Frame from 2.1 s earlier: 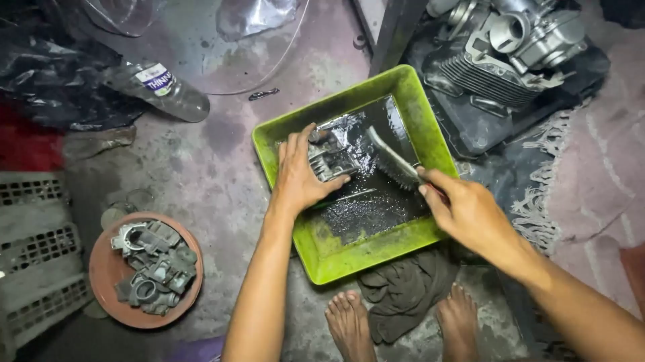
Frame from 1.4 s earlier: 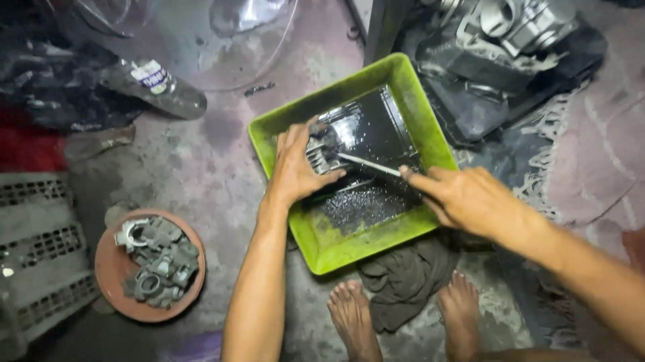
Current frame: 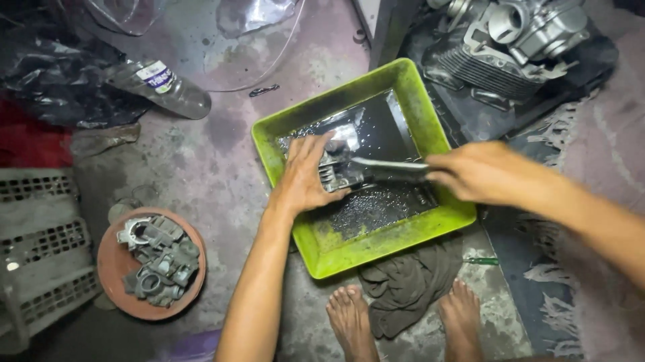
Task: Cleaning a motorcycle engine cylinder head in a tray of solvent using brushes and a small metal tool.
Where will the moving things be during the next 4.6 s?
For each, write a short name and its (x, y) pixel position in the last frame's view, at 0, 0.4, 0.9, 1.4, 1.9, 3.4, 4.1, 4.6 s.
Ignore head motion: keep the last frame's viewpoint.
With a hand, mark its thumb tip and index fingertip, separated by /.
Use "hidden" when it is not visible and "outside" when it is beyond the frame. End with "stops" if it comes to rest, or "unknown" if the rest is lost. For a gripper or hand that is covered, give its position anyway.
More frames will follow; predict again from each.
finned metal cylinder head: (336, 169) (335, 165) (324, 156) (327, 152) (326, 157) (348, 163) (354, 165) (353, 167)
red-handled wire brush: (403, 170) (423, 152) (401, 139) stops
thin green-handled screwdriver: (348, 193) (348, 193) (348, 193) (348, 193) (348, 193) (379, 145) (387, 185) (390, 181)
left hand: (345, 197)/(334, 133) (345, 191)/(327, 128) (344, 181)/(313, 128) (346, 178)/(316, 125) (343, 177)/(318, 128) (360, 189)/(346, 128) (368, 183)/(359, 133) (368, 185)/(357, 136)
right hand: (437, 180)/(429, 172) (446, 177)/(446, 167) (413, 178)/(402, 165) (410, 291)/(408, 287) (394, 217)/(385, 203) (386, 171)/(385, 149) (397, 211)/(388, 201) (395, 202)/(390, 187)

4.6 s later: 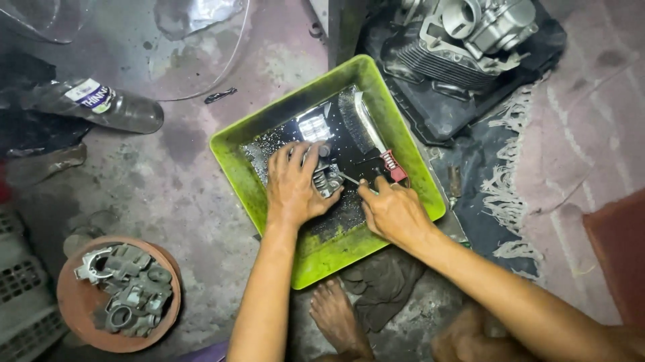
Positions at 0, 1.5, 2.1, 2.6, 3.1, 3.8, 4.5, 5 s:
thin green-handled screwdriver: (361, 184) (357, 186) (358, 187) (347, 181) (349, 180) (345, 175) (345, 177) (347, 182)
right hand: (367, 204)/(362, 189) (378, 210)/(363, 196) (383, 211)/(366, 197) (371, 198)/(347, 183) (374, 198)/(353, 186) (368, 202)/(345, 179) (369, 202)/(348, 181) (375, 192)/(353, 188)

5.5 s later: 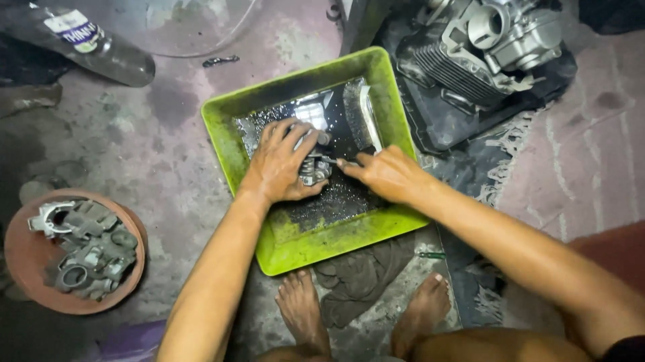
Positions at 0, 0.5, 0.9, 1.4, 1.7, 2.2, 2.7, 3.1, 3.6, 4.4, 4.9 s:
finned metal cylinder head: (310, 164) (312, 165) (310, 163) (300, 141) (282, 149) (279, 148) (278, 145) (282, 157) (293, 154) (298, 161) (288, 160)
red-handled wire brush: (368, 126) (368, 126) (368, 126) (364, 121) (362, 137) (334, 142) (351, 159) (369, 155) (373, 153) stops
thin green-handled screwdriver: (339, 163) (339, 169) (374, 184) (346, 205) stops
left hand: (323, 186)/(319, 136) (321, 187)/(319, 136) (323, 185)/(321, 134) (325, 161)/(298, 113) (302, 171)/(276, 118) (287, 179)/(255, 118) (293, 170)/(258, 114) (297, 157)/(250, 117) (267, 193)/(276, 121) (294, 206)/(271, 125) (270, 201)/(277, 119)
right hand: (368, 172)/(344, 171) (375, 191)/(346, 175) (394, 199)/(385, 193) (376, 155)/(377, 139) (373, 187)/(389, 157) (353, 182)/(351, 149) (370, 190)/(375, 166) (381, 182)/(388, 162) (379, 181)/(388, 162) stops

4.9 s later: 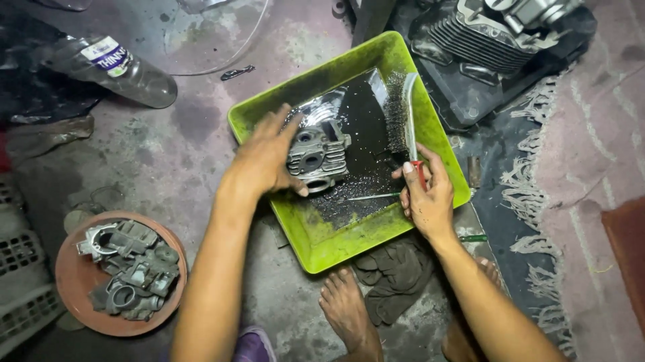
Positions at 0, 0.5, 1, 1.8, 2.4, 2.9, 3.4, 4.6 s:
finned metal cylinder head: (316, 157) (331, 175) (336, 148) (330, 144) (326, 134) (330, 139) (335, 137) (326, 135)
red-handled wire brush: (409, 129) (409, 127) (406, 129) (396, 140) (360, 108) (373, 144) (367, 111) (372, 147)
left hand: (304, 199)/(301, 118) (330, 222)/(296, 174) (367, 188)/(316, 155) (326, 121)/(315, 108) (323, 109)/(301, 102) (325, 107)/(308, 110) (327, 107)/(313, 113) (316, 99)/(308, 105)
right hand: (408, 167)/(416, 144) (409, 166)/(416, 144) (408, 166)/(414, 145) (406, 175)/(405, 156) (370, 148)/(366, 124) (381, 191)/(379, 163) (376, 156)/(367, 131) (386, 199)/(374, 174)

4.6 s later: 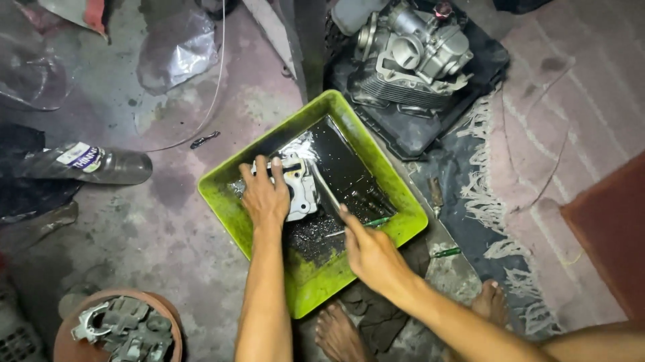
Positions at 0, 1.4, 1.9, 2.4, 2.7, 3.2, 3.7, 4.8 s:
red-handled wire brush: (329, 196) (342, 161) (347, 151) (353, 182) (336, 161) (333, 191) (325, 180) (322, 171)
left hand: (273, 160)/(269, 164) (253, 162)/(251, 163) (255, 164)/(251, 166) (281, 163)/(271, 163) (275, 160)/(269, 164) (272, 159)/(263, 159) (272, 159)/(265, 161) (273, 163)/(265, 164)
right hand: (348, 241)/(335, 220) (341, 184)/(342, 179) (352, 189)/(348, 173) (360, 225)/(355, 209) (339, 196)/(333, 176) (345, 229)/(340, 206) (337, 233)/(331, 204) (327, 216)/(327, 189)

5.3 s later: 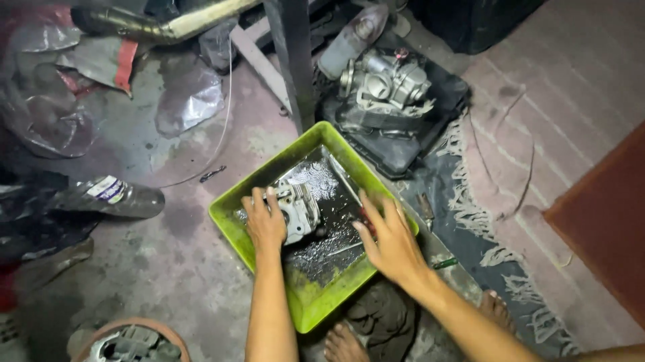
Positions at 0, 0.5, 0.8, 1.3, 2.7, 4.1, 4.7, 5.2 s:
finned metal cylinder head: (292, 211) (289, 209) (297, 213) (302, 208) (308, 211) (307, 208) (301, 209) (288, 209)
red-handled wire brush: (350, 191) (358, 187) (358, 187) (358, 187) (358, 187) (358, 187) (345, 192) (330, 187)
dark grey-brown rag: (383, 322) (379, 313) (359, 251) (357, 250) (359, 248) (367, 259) stops
left hand: (271, 191)/(265, 192) (263, 190)/(261, 190) (278, 193)/(267, 191) (290, 187)/(283, 186) (300, 189)/(291, 194) (297, 183)/(287, 186) (278, 194)/(271, 196) (259, 194)/(257, 198)
right hand: (357, 224)/(359, 194) (388, 319)/(394, 309) (328, 184)/(332, 176) (330, 202)/(330, 195) (327, 192)/(331, 188) (344, 216)/(350, 213) (356, 211)/(353, 196) (341, 208)/(340, 202)

